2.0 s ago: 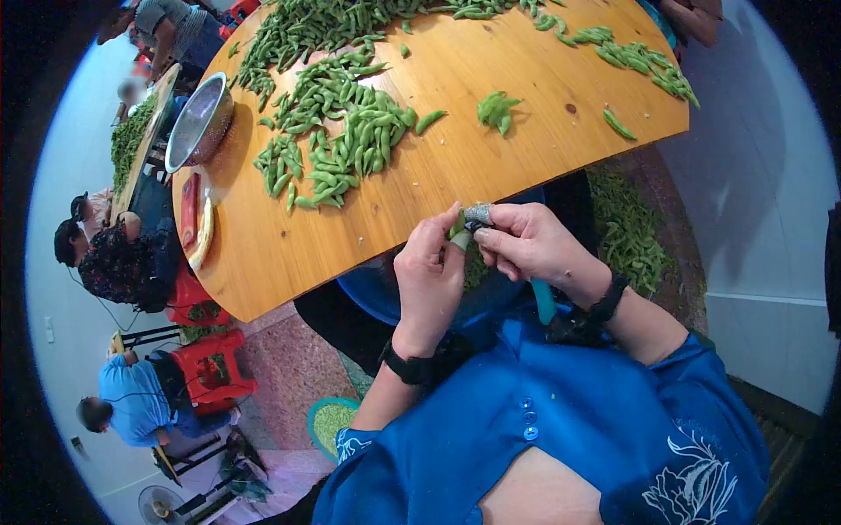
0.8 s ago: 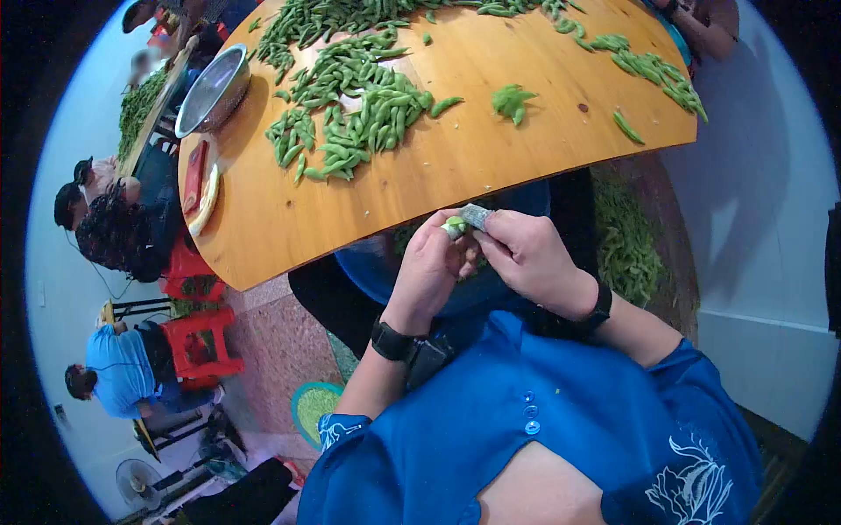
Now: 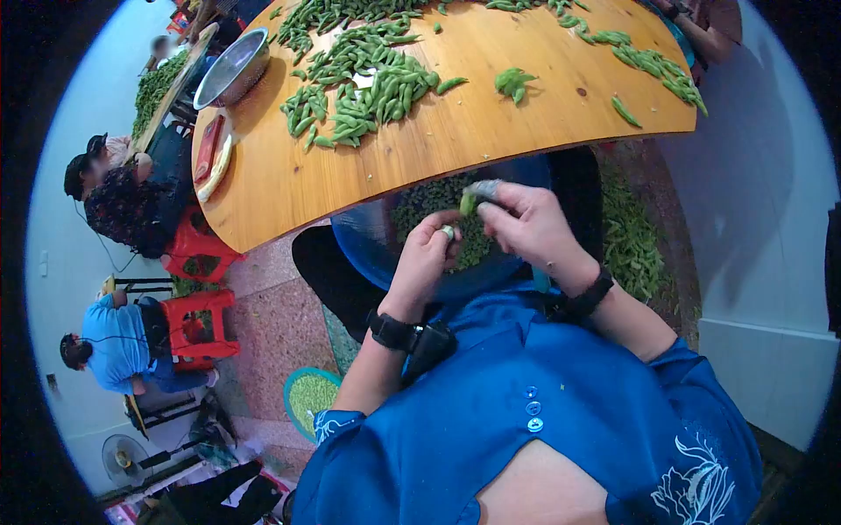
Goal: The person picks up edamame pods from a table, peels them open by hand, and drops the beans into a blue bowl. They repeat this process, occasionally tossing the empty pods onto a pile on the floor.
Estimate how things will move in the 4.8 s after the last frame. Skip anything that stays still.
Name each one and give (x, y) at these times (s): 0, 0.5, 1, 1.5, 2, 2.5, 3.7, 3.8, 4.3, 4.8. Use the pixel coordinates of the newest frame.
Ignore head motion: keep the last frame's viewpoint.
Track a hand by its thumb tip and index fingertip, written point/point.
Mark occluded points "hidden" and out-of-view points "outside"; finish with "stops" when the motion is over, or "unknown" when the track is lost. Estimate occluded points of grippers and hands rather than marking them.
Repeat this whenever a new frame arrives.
small knife with teal handle: (540, 278) (653, 247) (602, 233) (520, 211) (532, 228) (533, 239) (538, 243) (534, 242) (532, 244) (538, 248)
green edamame pod: (468, 203) (637, 157) hidden hidden hidden hidden hidden hidden hidden hidden
green edamame pod: hidden hidden hidden (439, 133) (454, 149) (459, 163) (441, 165) (436, 160) (454, 173) (462, 180)
left hand: (449, 233)/(463, 219) (451, 201)/(447, 194) (408, 105)/(399, 94) (434, 157)/(435, 126) (443, 178)/(449, 137) (461, 182)/(461, 149) (441, 175)/(444, 155) (441, 176)/(441, 152) (446, 195)/(449, 150) (461, 197)/(467, 169)
right hand: (484, 210)/(471, 200) (648, 169)/(642, 157) (564, 163)/(553, 148) (457, 140)/(450, 155) (472, 157)/(474, 177) (480, 163)/(466, 173) (474, 177)/(471, 186) (471, 176)/(466, 185) (468, 182)/(467, 198) (481, 183)/(477, 194)

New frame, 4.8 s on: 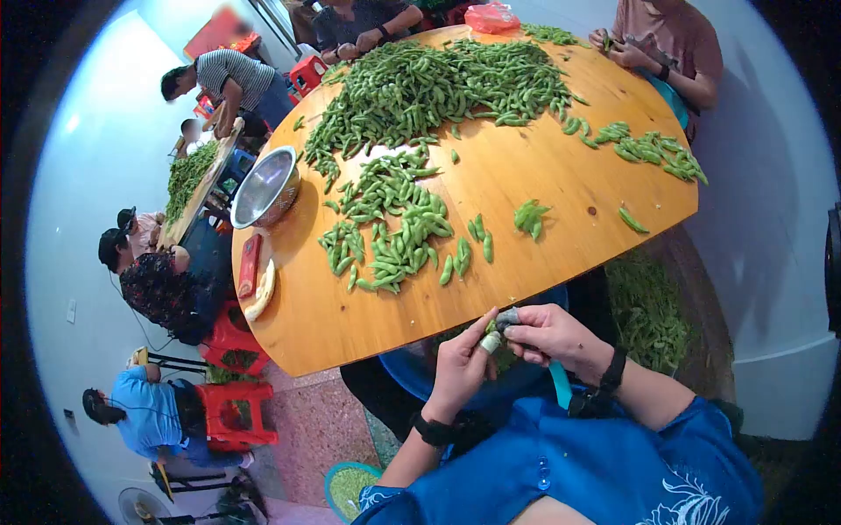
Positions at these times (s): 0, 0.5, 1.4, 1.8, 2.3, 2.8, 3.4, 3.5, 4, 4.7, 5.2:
small knife with teal handle: (559, 381) (557, 375) (557, 382) (558, 381) (554, 387) (550, 380) (587, 346) (593, 340) (620, 311) (560, 366) (559, 376)
green edamame pod: (493, 327) (482, 314) (491, 327) (488, 336) (481, 335) (473, 326) (469, 335) (467, 336) (588, 221) (616, 194) (616, 194)
green edamame pod: (447, 270) (447, 270) (447, 270) (447, 270) (447, 270) (447, 270) (447, 270) (447, 270) (447, 270) (484, 306) (493, 320)
left hand: (493, 340)/(496, 313) (487, 331)/(479, 297) (491, 344)/(489, 317) (479, 337)/(492, 325) (478, 339)/(489, 335) (468, 335)/(479, 334) (464, 345)/(477, 333) (465, 344)/(477, 332) (464, 336)/(461, 326) (485, 324)/(480, 296) (487, 338)/(492, 312)
right hand: (509, 331)/(506, 341) (507, 325)/(504, 340) (502, 336)/(495, 344) (502, 342)/(494, 349) (495, 341)/(484, 337) (490, 338)/(484, 340) (487, 346)/(482, 346) (485, 346)/(477, 345) (599, 241)/(589, 234) (504, 319)/(500, 332) (507, 332)/(498, 340)

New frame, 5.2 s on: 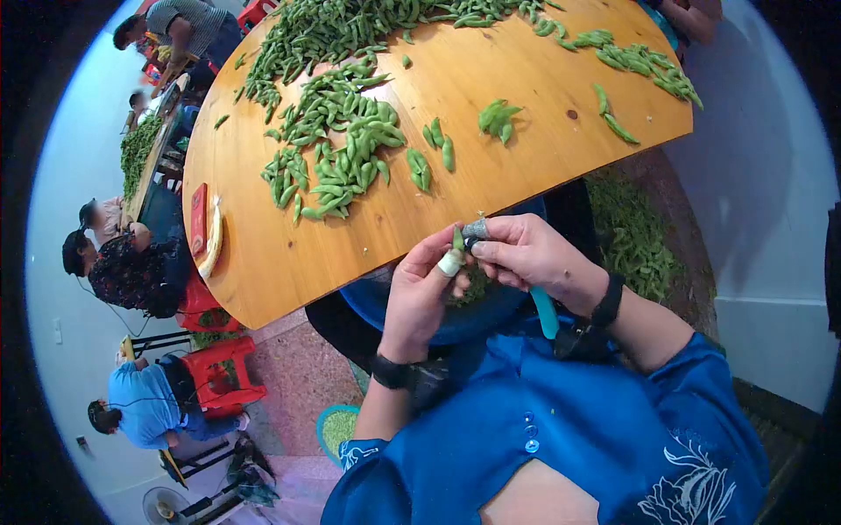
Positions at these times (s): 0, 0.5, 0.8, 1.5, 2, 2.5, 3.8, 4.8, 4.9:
small knife with teal handle: (543, 308) (537, 313) (550, 308) (554, 282) (590, 229) (537, 264) (544, 317) (522, 321) (523, 321)
green edamame pod: (459, 240) (457, 247) (459, 251) (483, 200) (519, 144) stops
green edamame pod: hidden hidden hidden hidden hidden (416, 183) (458, 255) (446, 264) (444, 264)
left hand: (452, 263)/(457, 230) (452, 263)/(459, 228) (452, 256)/(473, 248) (455, 286)/(466, 268) (407, 158)/(395, 160) (415, 200)/(414, 176) (453, 262)/(454, 241) (433, 267)/(437, 245) (428, 269)/(432, 248)
right hand: (476, 254)/(466, 264) (474, 252)/(473, 266) (478, 257)/(469, 263) (503, 210)/(490, 198) (548, 150)/(539, 138) (463, 194)/(444, 192) (474, 260)/(460, 265) (462, 259)/(452, 267) (464, 257)/(455, 266)

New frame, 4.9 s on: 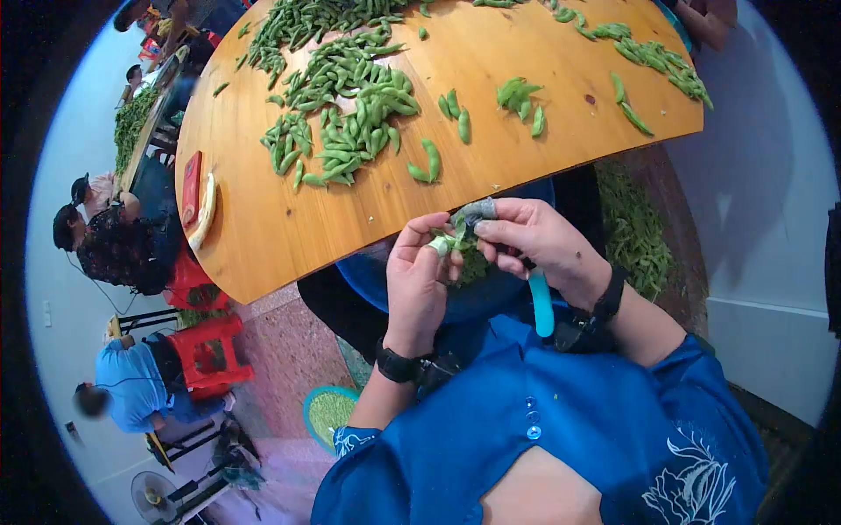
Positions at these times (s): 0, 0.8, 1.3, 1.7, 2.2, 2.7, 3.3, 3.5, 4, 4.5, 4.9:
small knife with teal handle: (540, 299) (544, 301) (541, 308) (593, 278) (621, 272) (564, 283) (557, 310) (557, 312) (554, 294) (538, 293) (541, 296)
green edamame pod: (459, 236) (460, 234) (457, 260) (525, 209) hidden hidden hidden hidden hidden hidden hidden
green edamame pod: (432, 159) (432, 159) (432, 159) (432, 159) (438, 146) (473, 200) (477, 229) (479, 234) (479, 236) (468, 229) (466, 240)
left hand: (439, 242)/(444, 220) (456, 240)/(452, 212) (460, 272)/(463, 246) (451, 271)/(458, 255) (430, 163)/(418, 158) (469, 227)/(466, 184) (479, 245)/(475, 220) (479, 248)/(479, 224) (464, 236)/(474, 223) (459, 231)/(472, 223) (460, 242)/(476, 232)
right hand: (482, 230)/(471, 238) (482, 250)/(477, 245) (479, 264)/(485, 261) (543, 217)/(545, 214) (589, 203)/(572, 182) (499, 218)/(485, 227) (500, 242)/(487, 247) (503, 244)/(496, 252) (501, 238)/(498, 246) (485, 235)/(487, 247) (484, 245)/(484, 256)

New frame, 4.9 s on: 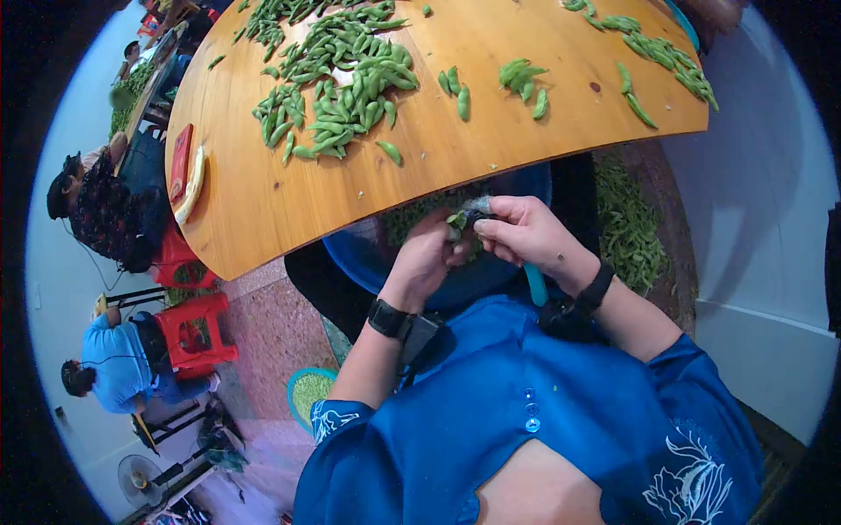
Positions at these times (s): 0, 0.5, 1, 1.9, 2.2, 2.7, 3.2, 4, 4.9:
small knife with teal handle: (535, 282) (641, 280) (584, 252) (576, 282) (570, 286) (567, 286) hidden hidden (639, 277)
green edamame pod: (390, 152) (390, 152) (478, 145) (489, 188) (495, 192) (499, 209) (490, 218) (490, 203) hidden
green edamame pod: (463, 102) (463, 102) (463, 102) (463, 102) (463, 102) (463, 102) (463, 102) (463, 102) (473, 134)
left hand: (453, 222)/(470, 213) (389, 226)/(398, 190) (464, 157)/(474, 133) (470, 202)/(478, 171) (478, 211)/(484, 179) (478, 217)/(491, 192) (463, 220)/(475, 197) (483, 224)/(477, 210) (463, 101)/(452, 95)
right hand: (478, 226)/(477, 238) (620, 208)/(612, 204) (533, 173)/(517, 178) (516, 207)/(510, 223) (511, 213)/(506, 231) (514, 213)/(498, 217) (504, 220)/(498, 204) (498, 216)/(507, 210) (614, 208)/(600, 185)

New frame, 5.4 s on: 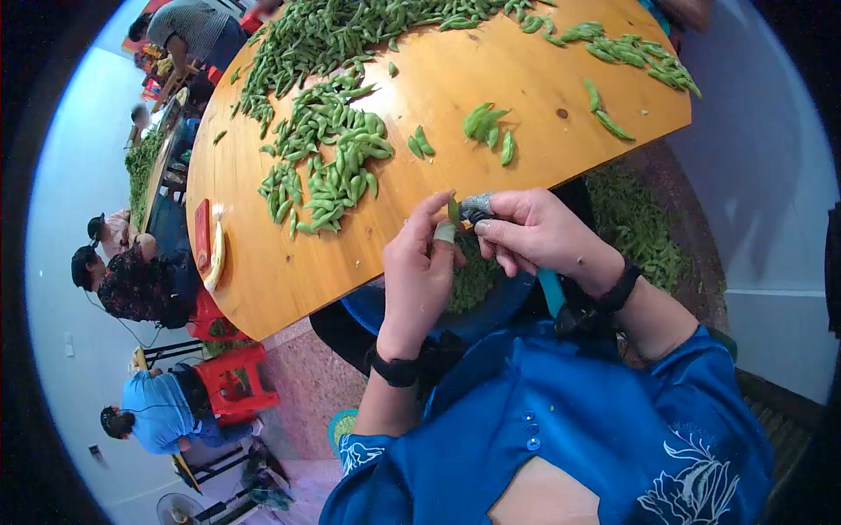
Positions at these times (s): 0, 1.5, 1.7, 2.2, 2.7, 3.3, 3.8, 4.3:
small knife with teal handle: (551, 290) (530, 329) (540, 322) hidden hidden hidden (560, 276) (548, 302)
green edamame pod: (453, 211) (456, 259) (458, 258) (449, 271) (456, 252) hidden hidden hidden
green edamame pod: (423, 140) (423, 140) (423, 140) (423, 140) (423, 140) (426, 131) (439, 187) (456, 233)
left hand: (447, 235)/(451, 203) (450, 274)/(455, 246) (446, 262)/(458, 240) (444, 269)/(454, 260) (448, 284)/(455, 264) (433, 144)/(414, 143) (427, 206)/(427, 197) (456, 254)/(451, 213)
right hand: (482, 226)/(475, 237) (472, 265)/(463, 273) (474, 264)/(464, 270) (469, 279)/(457, 270) (477, 267)/(465, 252) (600, 230)/(596, 215) (495, 206)/(480, 206) (474, 242)/(476, 259)

